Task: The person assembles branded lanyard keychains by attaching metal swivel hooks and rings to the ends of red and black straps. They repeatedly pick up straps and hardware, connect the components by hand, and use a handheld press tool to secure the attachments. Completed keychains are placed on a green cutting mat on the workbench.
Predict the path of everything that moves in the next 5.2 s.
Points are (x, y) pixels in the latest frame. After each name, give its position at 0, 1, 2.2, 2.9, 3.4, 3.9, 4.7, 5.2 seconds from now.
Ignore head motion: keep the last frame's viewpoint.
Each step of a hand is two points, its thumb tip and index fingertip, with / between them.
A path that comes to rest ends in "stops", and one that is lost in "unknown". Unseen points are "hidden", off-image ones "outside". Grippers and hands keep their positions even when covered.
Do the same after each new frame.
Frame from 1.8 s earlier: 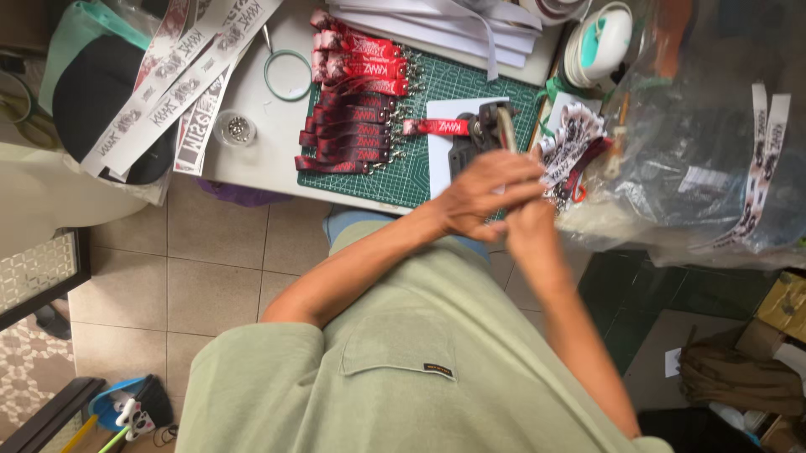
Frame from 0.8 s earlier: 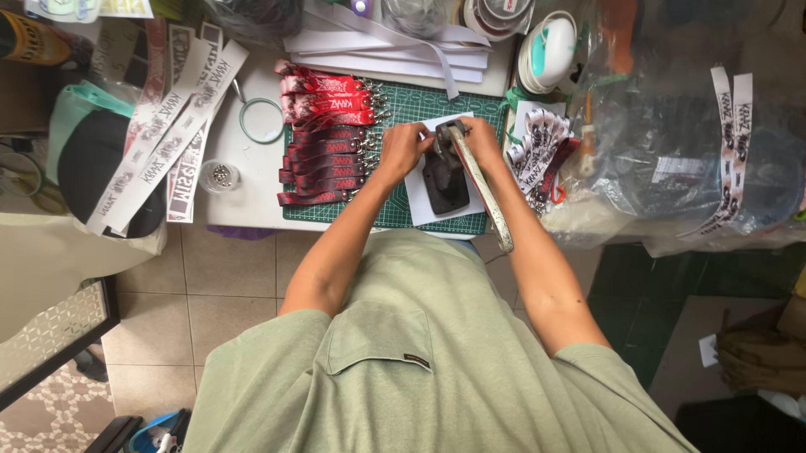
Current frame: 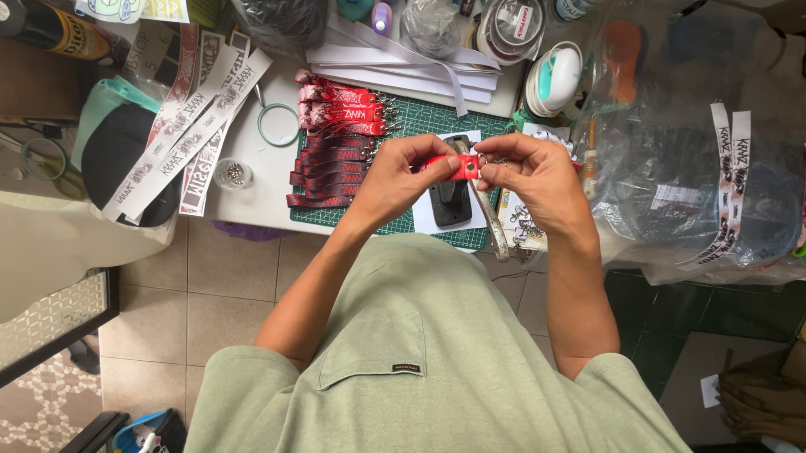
red KANZ lanyard keychain: (453, 166) (436, 206) (572, 170) (551, 173) (550, 164) (548, 152) (539, 159) (539, 159)
red KANZ lanyard keychain: (353, 127) (353, 127) (353, 127) (353, 127) (359, 123) (356, 117) (451, 110) (449, 129)
left hand: (456, 163)/(457, 165) (448, 188)/(446, 191) (394, 102)/(396, 94) (381, 128)/(374, 111) (374, 128)/(371, 118) (374, 117)/(376, 113) (442, 113)/(439, 105) (423, 122)/(417, 118)
right hand: (485, 169)/(480, 150) (473, 210)/(475, 178) (580, 173)/(583, 168) (549, 193)/(563, 189) (543, 185)/(550, 175) (526, 171)/(529, 161) (449, 115)/(450, 106) (452, 131)/(450, 128)

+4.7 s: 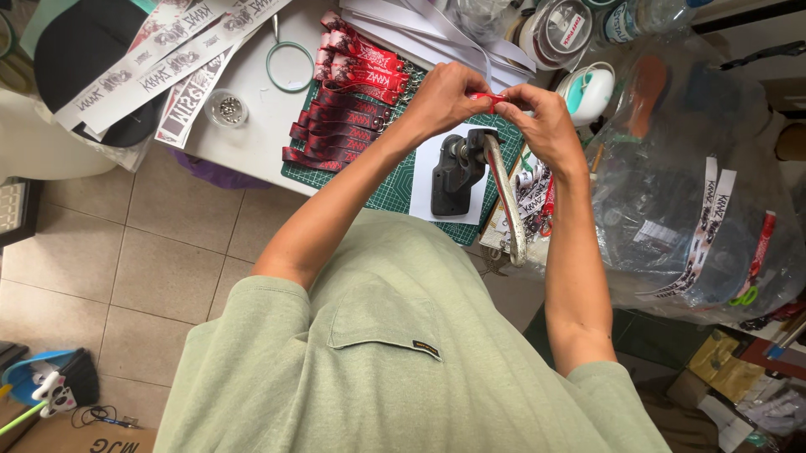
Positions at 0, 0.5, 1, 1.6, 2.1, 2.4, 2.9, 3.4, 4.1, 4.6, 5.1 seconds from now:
red KANZ lanyard keychain: (486, 101) (471, 118) (433, 143) (441, 126) (446, 115) (442, 133) (432, 146) (426, 145) stops
hand press with metal lever: (505, 195) (505, 195) (505, 195) (505, 195) (505, 195) (505, 195) (505, 195) (505, 195) (505, 195) (504, 187) (495, 180)
left hand: (491, 103)/(486, 94) (461, 106)/(455, 100) (418, 131)/(414, 130) (421, 116)/(417, 114) (424, 122)/(420, 111) (416, 130)/(416, 114) (404, 134)/(405, 124) (439, 140)/(438, 128) (436, 139)/(434, 132) (433, 139)/(431, 129) (436, 128)/(434, 121)
right hand: (497, 107)/(498, 98) (483, 123)/(481, 119) (447, 140)/(444, 135) (451, 123)/(455, 121) (467, 102)/(467, 105) (457, 129)/(454, 120) (445, 142)/(443, 136) (442, 139)/(442, 135) (453, 139)/(451, 133) (534, 177)/(503, 193) (484, 204)/(472, 212)

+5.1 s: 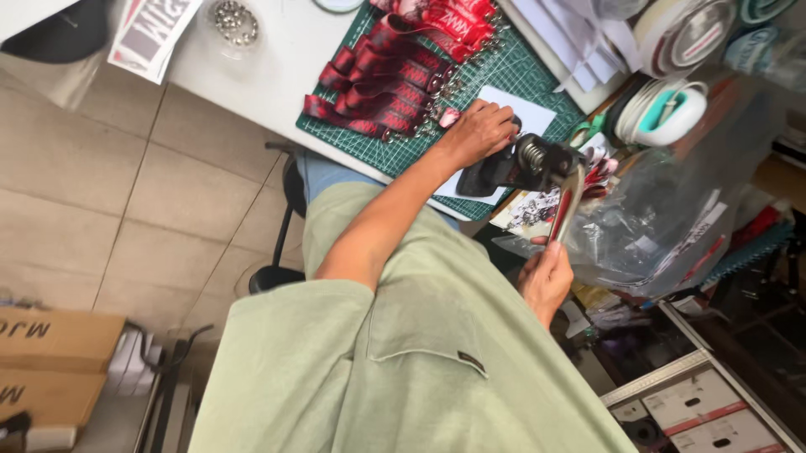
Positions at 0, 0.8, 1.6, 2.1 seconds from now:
red KANZ lanyard keychain: (480, 127) (484, 126) (484, 126) (501, 133)
hand press with metal lever: (565, 210) (561, 197) (561, 190) (591, 259)
left hand: (522, 132)/(524, 124) (543, 288)/(556, 269) (547, 286)/(550, 273) (530, 171)/(538, 161)
right hand: (553, 241)/(533, 239) (532, 239)/(523, 234) (522, 232)/(531, 226) (679, 248)/(652, 202)

